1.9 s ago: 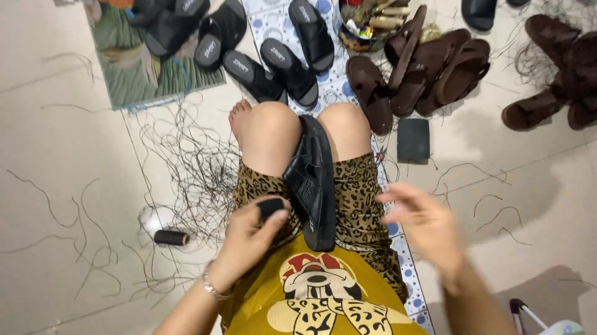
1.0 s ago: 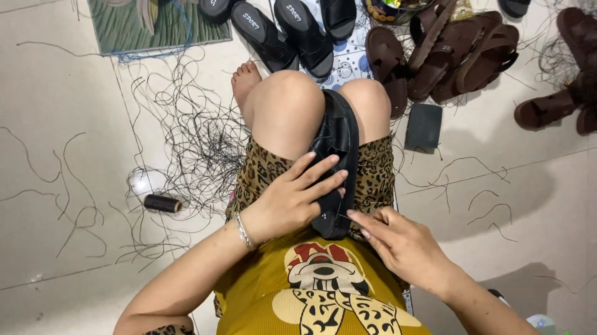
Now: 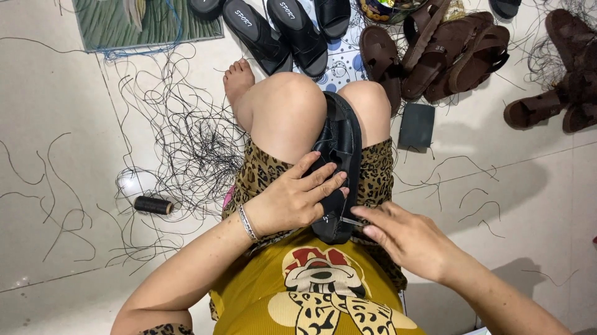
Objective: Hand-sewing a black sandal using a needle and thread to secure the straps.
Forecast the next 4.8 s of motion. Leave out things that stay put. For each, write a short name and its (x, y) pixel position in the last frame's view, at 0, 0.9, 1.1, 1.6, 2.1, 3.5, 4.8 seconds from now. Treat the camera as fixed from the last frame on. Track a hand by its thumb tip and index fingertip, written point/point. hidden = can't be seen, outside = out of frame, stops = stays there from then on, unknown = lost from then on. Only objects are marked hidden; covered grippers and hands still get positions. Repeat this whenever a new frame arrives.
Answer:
wooden-handled sewing awl: (364, 224) hidden hidden (355, 228) (354, 222) (387, 225) (389, 231)
black sewing thread strand: (341, 218) hidden hidden (333, 223) (328, 219) (362, 221) (214, 200)
left hand: (322, 203)/(340, 187) (340, 202)/(332, 199) (342, 203)/(335, 198) (333, 218)/(309, 219) (314, 229)/(322, 223) (268, 219)/(257, 223) (104, 151)/(118, 167)
right hand: (371, 234)/(356, 212) (394, 237)/(367, 213) (389, 237)/(366, 211) (355, 233)/(359, 222) (360, 226)/(360, 214) (383, 222)/(373, 215) (395, 209)/(393, 235)

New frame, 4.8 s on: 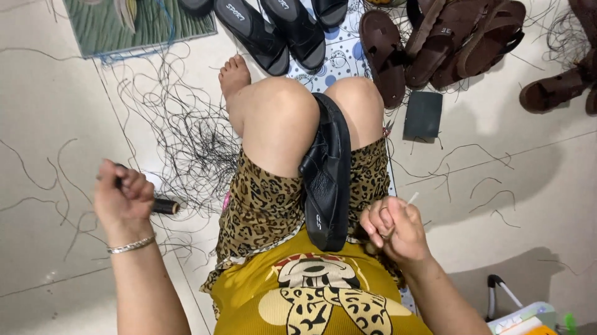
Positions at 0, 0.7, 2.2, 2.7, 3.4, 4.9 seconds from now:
black slide sandal: (326, 172) (330, 168) (341, 151) (340, 159) (337, 156) (353, 154)
wooden-handled sewing awl: (385, 229) (367, 224) hidden (363, 211) (422, 223) (390, 214)
black sewing thread strand: (210, 203) hidden hidden (339, 210) hidden hidden
left hand: (100, 160)/(115, 175) (319, 228)/(307, 235) (339, 228)/(335, 234) (326, 217)/(326, 203) (351, 191)/(345, 188) (218, 199)/(214, 197)
right hand: (391, 206)/(390, 233) (374, 232)/(350, 215) (361, 208)/(361, 204) (364, 211)/(361, 196) (423, 197)/(413, 205) (368, 219)/(382, 180)

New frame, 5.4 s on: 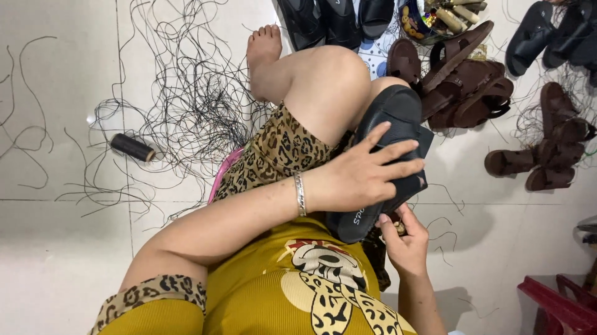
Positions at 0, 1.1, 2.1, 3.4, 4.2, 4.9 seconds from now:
black slide sandal: (382, 163) (377, 159) (367, 168) (362, 168) (365, 168) (364, 174)
wooden-handled sewing awl: (398, 227) (388, 247) (384, 236) hidden (373, 230) (418, 259)
black sewing thread strand: hidden hidden hidden hidden (358, 229) (379, 237)
left hand: (384, 197)/(377, 191) (360, 197)/(353, 195) (366, 194)/(344, 194) (371, 203)/(364, 202) (337, 246)/(336, 241) (335, 201)/(340, 191)
right hand: (383, 221)/(388, 200) (378, 254)/(375, 228) (387, 249)/(367, 218) (377, 235)/(371, 222) (372, 238)/(373, 221) (409, 267)/(402, 241)

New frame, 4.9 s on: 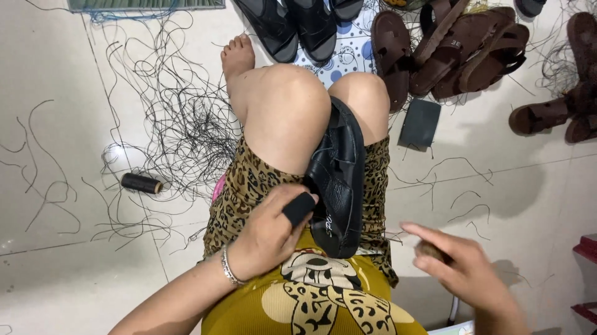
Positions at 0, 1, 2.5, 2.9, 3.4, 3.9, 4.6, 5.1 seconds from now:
black slide sandal: (337, 178) (327, 159) (337, 175) stops
wooden-handled sewing awl: (424, 248) (402, 223) hidden hidden (373, 235) (379, 234) (372, 224) (375, 228)
black sewing thread strand: (371, 236) hidden (384, 242) (357, 230) hidden hidden hidden (305, 194)
left hand: (313, 212)/(315, 202) (399, 188)/(377, 178) (195, 179)/(209, 198) (189, 169)/(189, 176) (342, 207)/(356, 195) (339, 209)/(332, 204) (314, 266)/(320, 256) (278, 204)/(279, 186)
right hand: (415, 259)/(405, 232) (388, 229)/(388, 231) (382, 258)/(380, 271) (389, 203)/(385, 213) (380, 246)/(359, 225) (380, 248)/(364, 216) (363, 236)/(359, 225) (470, 238)/(468, 217)

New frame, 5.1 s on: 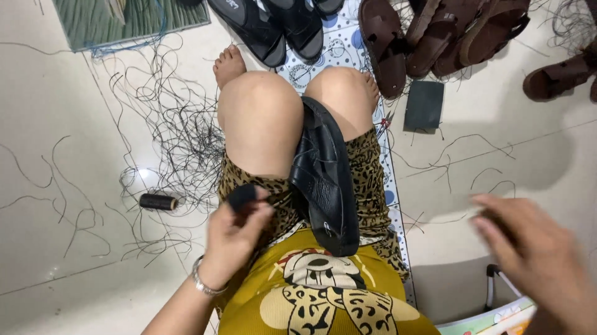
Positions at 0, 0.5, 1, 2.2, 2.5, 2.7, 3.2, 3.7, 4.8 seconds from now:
wooden-handled sewing awl: (369, 223) (374, 226) hidden (372, 228) (378, 228) (382, 229) (391, 230) (401, 231) hidden
black sewing thread strand: (294, 197) hidden hidden (336, 234) (335, 233) (335, 234) (329, 224) (354, 231) hidden
left hand: (268, 210)/(266, 193) (311, 247)/(306, 248) (310, 270)/(307, 263) (318, 247)/(319, 214) (323, 247)/(321, 213) (326, 248)/(322, 212) (319, 235)/(314, 205) (278, 217)/(277, 195) (298, 236)/(275, 224)
right hand: (475, 224)/(470, 202) (380, 241)/(352, 224) (344, 238)/(342, 228) (383, 244)/(356, 214) (387, 248)/(358, 210) (376, 245)/(356, 211) (370, 240)/(366, 228) (381, 234)/(378, 240) outside/(595, 204)

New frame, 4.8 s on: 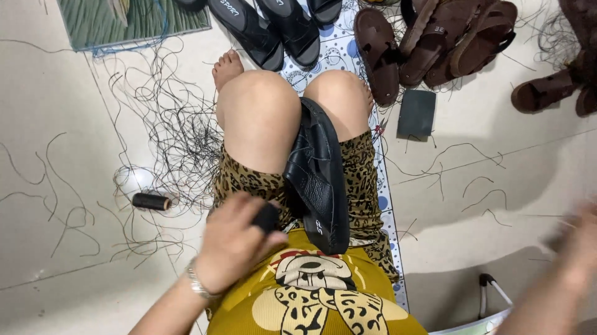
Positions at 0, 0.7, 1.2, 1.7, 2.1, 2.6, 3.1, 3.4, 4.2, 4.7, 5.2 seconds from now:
wooden-handled sewing awl: hidden hidden hidden (369, 223) (370, 223) (376, 225) (358, 211) (357, 212) (381, 210) (378, 213) (374, 215)
left hand: (292, 234)/(268, 222) (187, 174)/(211, 203) (295, 224)/(256, 155) (333, 242)/(306, 175) (333, 242)/(305, 176) (349, 232)/(324, 182) (345, 232)/(327, 180) (347, 233)/(329, 179) (349, 188)/(342, 190) (340, 196)/(327, 199) (333, 201)/(318, 204)
right hand: (589, 205)/(579, 207) (383, 210)/(381, 240) (377, 229)/(365, 206) (373, 234)/(342, 220) (373, 236)/(342, 221) (387, 244)/(356, 210) (364, 219)/(348, 214) (365, 223)/(352, 210) (383, 217)/(372, 211) (379, 221)/(364, 212) (377, 224)/(364, 216)

